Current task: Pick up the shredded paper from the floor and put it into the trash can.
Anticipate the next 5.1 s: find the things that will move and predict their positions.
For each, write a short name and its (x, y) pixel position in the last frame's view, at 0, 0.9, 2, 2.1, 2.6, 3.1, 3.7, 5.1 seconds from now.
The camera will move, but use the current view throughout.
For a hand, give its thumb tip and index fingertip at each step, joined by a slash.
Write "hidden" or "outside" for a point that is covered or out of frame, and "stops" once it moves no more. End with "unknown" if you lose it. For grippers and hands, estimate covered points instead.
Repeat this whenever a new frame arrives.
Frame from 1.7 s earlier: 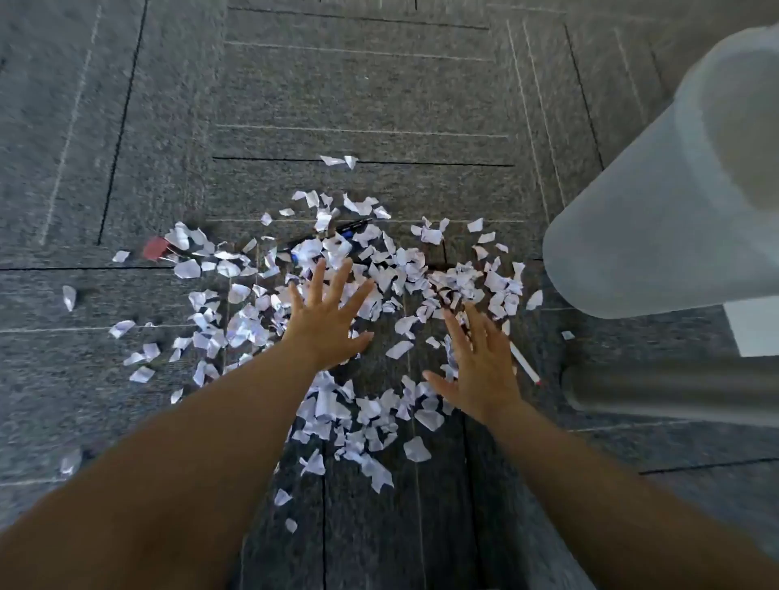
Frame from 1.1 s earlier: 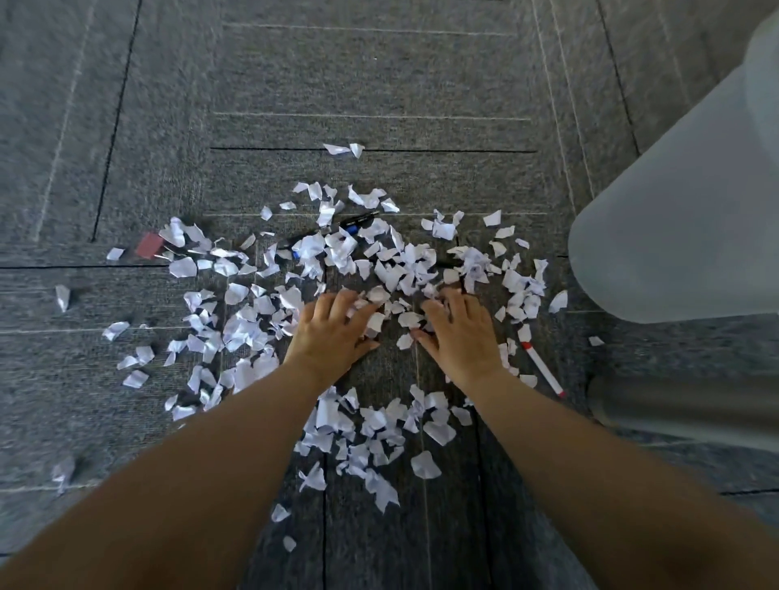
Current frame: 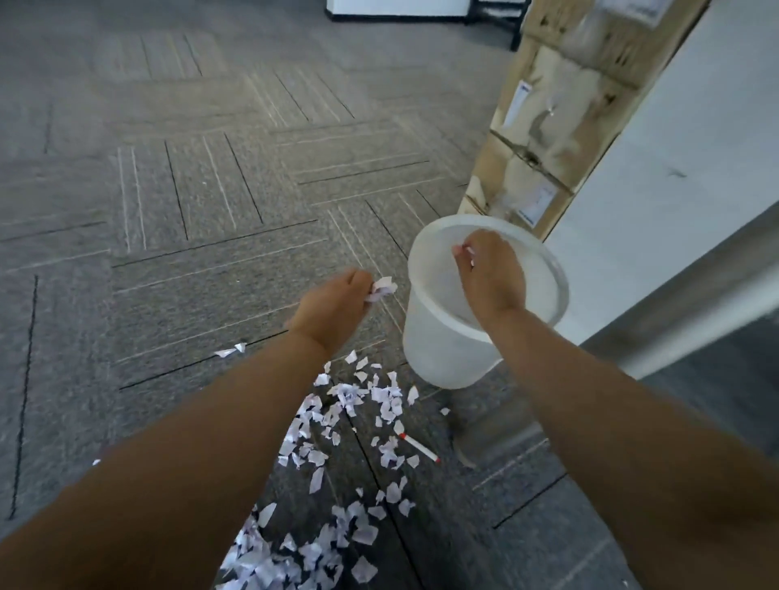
shredded white paper: (382, 288) (406, 415) (406, 415) (311, 426) (313, 435) (303, 470) (289, 565) (452, 284)
thin black pen: hidden hidden (321, 406) (321, 406) (316, 430) (311, 454) (309, 443) (309, 443)
left hand: (373, 290)/(363, 282) (470, 302)/(472, 262) (325, 450)/(308, 413) (314, 447)/(299, 414) (308, 451)/(297, 418) (282, 507)/(271, 490) outside/(270, 531) (431, 278)/(417, 271)
right hand: (458, 243)/(467, 247) (499, 333)/(500, 315) (355, 433)/(363, 389) (347, 435)/(349, 402) (338, 439)/(341, 401) (345, 476)/(353, 449) (320, 567)/(306, 490) (475, 297)/(494, 266)

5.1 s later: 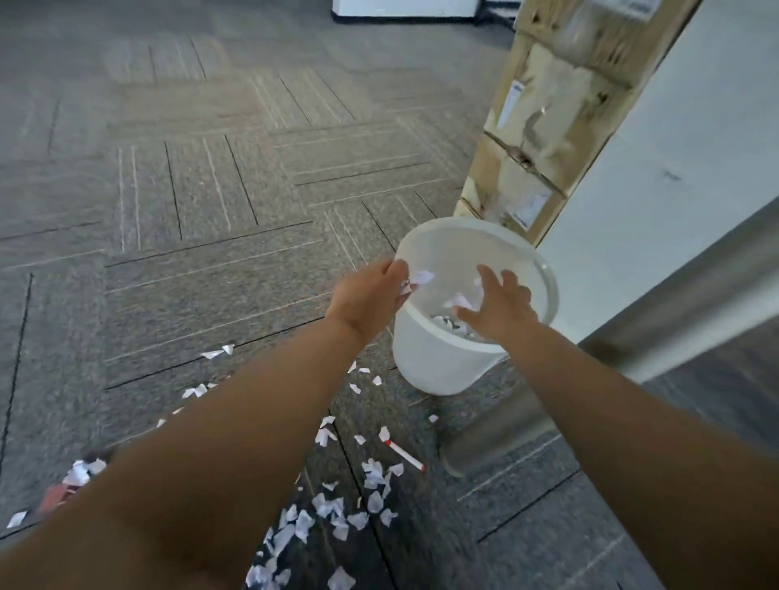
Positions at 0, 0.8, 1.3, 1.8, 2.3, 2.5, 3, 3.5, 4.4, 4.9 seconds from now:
shredded white paper: (432, 290) (233, 503) (233, 503) (233, 503) (227, 477) (216, 490) (176, 533) (179, 504) (456, 283) (364, 481)
thin black pen: (293, 448) (293, 448) (293, 448) (293, 448) (252, 473) (260, 466) (279, 448) stops
left hand: (410, 283)/(396, 276) (402, 317)/(398, 285) (274, 460)/(269, 423) (265, 466)/(244, 431) (231, 497)/(209, 467) (219, 512)/(200, 483) (169, 556)/(148, 530) (168, 522)/(162, 508) (429, 254)/(413, 251) (449, 301)/(455, 258)
right hand: (458, 302)/(479, 271) (444, 322)/(454, 287) (351, 430)/(349, 395) (326, 404)/(344, 366) (251, 442)/(251, 393) (227, 487)/(227, 431) (187, 536)/(178, 486) (194, 480)/(204, 471) (470, 265)/(483, 257) (495, 292)/(497, 266)

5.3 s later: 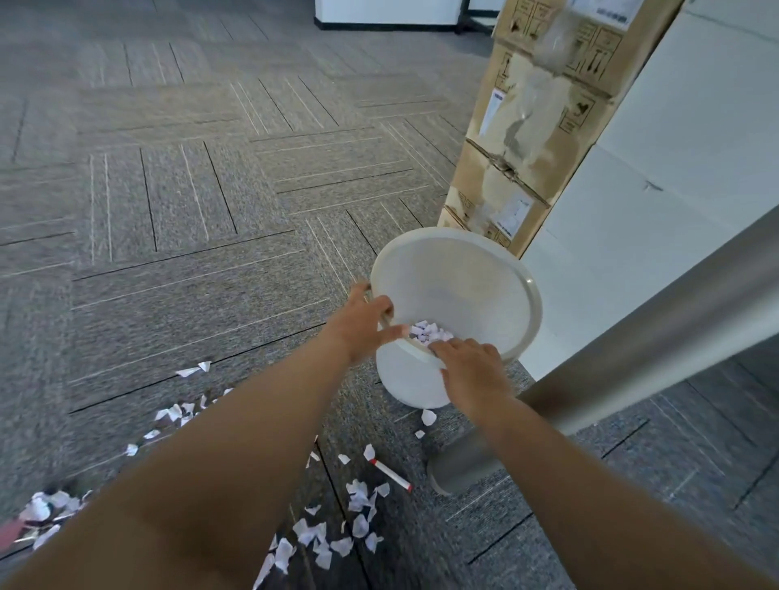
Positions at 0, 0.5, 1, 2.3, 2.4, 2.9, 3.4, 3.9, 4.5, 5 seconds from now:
white plastic trash can: (450, 310) (324, 300) (306, 307) (301, 323) stops
shredded white paper: (329, 523) (329, 523) (329, 523) (232, 514) (229, 514) (222, 547) (208, 551) (253, 585) (248, 578) (235, 583)
thin black pen: (259, 471) (259, 471) (259, 471) (265, 468) (262, 471) (218, 493) (184, 500) stops
white marker with red cap: (391, 474) (391, 474) (391, 474) (350, 479) (369, 484) stops
left hand: (404, 329)/(389, 318) (274, 342)/(268, 323) (256, 354)/(245, 331) (289, 512)/(276, 470) (284, 521)/(270, 479) (227, 547)/(211, 539) (203, 566)/(196, 538) outside/(234, 550) outside/(230, 548) outside
right hand: (441, 364)/(430, 335) (361, 348)/(345, 334) (337, 360)/(343, 336) (358, 456)/(354, 426) (373, 439)/(376, 409) (290, 464)/(288, 431) (271, 478)/(280, 478) (266, 582)/(256, 521) outside/(258, 544) outside/(254, 551)

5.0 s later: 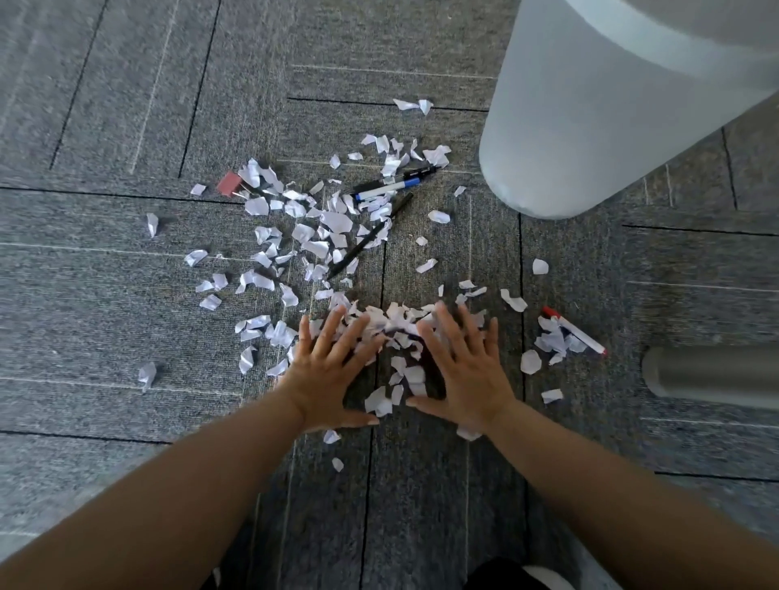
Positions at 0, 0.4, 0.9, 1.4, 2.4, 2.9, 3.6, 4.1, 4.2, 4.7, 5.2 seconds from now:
shredded white paper: (396, 335) (406, 317) (451, 212) outside (352, 227) (422, 305) (481, 337) (468, 331) (471, 331) (435, 331) (404, 328)
left hand: (383, 416)/(379, 330) (394, 334)/(388, 299) (421, 207)/(404, 212) outside (501, 190)/(500, 156) (430, 313)/(428, 268) (443, 321)/(441, 270) (415, 350)/(409, 302) (426, 353)/(420, 302) (382, 405)/(393, 332) (359, 417)/(363, 345)
right hand: (404, 398)/(421, 319) (418, 338)/(409, 297) (480, 210)/(497, 228) outside (640, 193)/(633, 179) (470, 316)/(471, 283) (507, 338)/(551, 305) (514, 360)/(550, 329) (497, 355)/(531, 322) (479, 421)/(500, 335) (424, 366)/(437, 297)

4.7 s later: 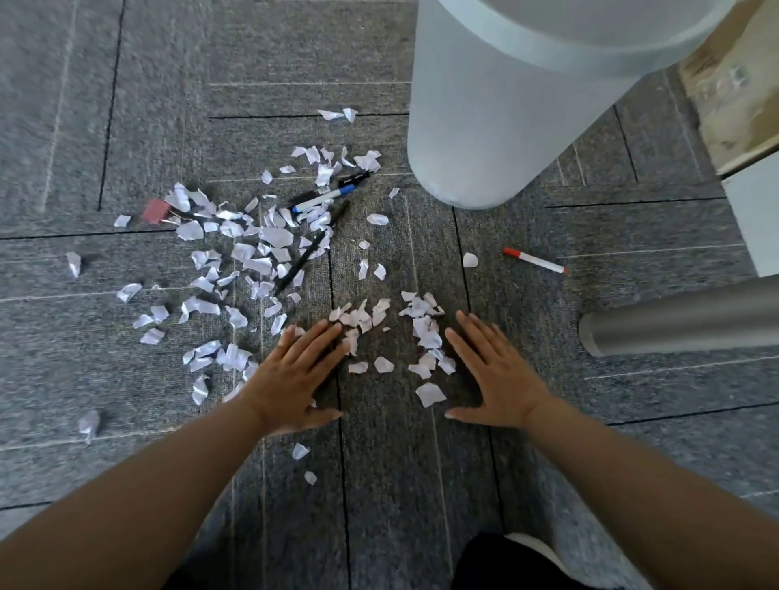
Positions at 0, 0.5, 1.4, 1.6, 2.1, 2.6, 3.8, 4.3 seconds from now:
shredded white paper: (389, 328) (359, 331) (348, 343) (345, 341) (353, 337) (395, 193) (251, 229) (266, 269)
left hand: (346, 409)/(347, 336) (324, 426)/(318, 353) (321, 443)/(295, 365) (322, 392)/(303, 336) (305, 350)/(293, 339) (323, 157)/(293, 164) (379, 216)/(374, 172) (318, 314)/(301, 268)
right hand: (441, 408)/(450, 323) (381, 364)/(386, 296) (377, 385)/(381, 309) (354, 362)/(355, 293) (364, 337)/(364, 321) (395, 188)/(407, 192) (468, 228)/(457, 206) (363, 271)/(358, 239)

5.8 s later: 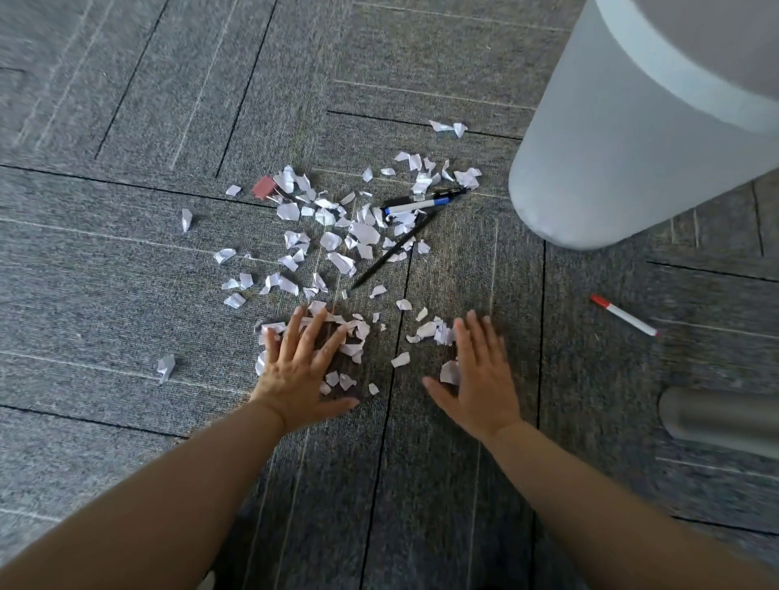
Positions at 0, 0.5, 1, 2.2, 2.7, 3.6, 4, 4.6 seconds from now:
shredded white paper: (353, 335) (342, 336) (342, 325) outside (343, 231) stops
left hand: (360, 398)/(342, 321) (310, 335)/(285, 286) (312, 320)/(313, 293) outside outside (286, 322)/(273, 275) (271, 342)/(241, 300) (299, 383)/(286, 329)
right hand: (422, 373)/(459, 319) (340, 368)/(357, 286) (337, 336)/(349, 323) outside outside (412, 276)/(429, 234) (354, 306)/(344, 286) (341, 311)/(338, 278)

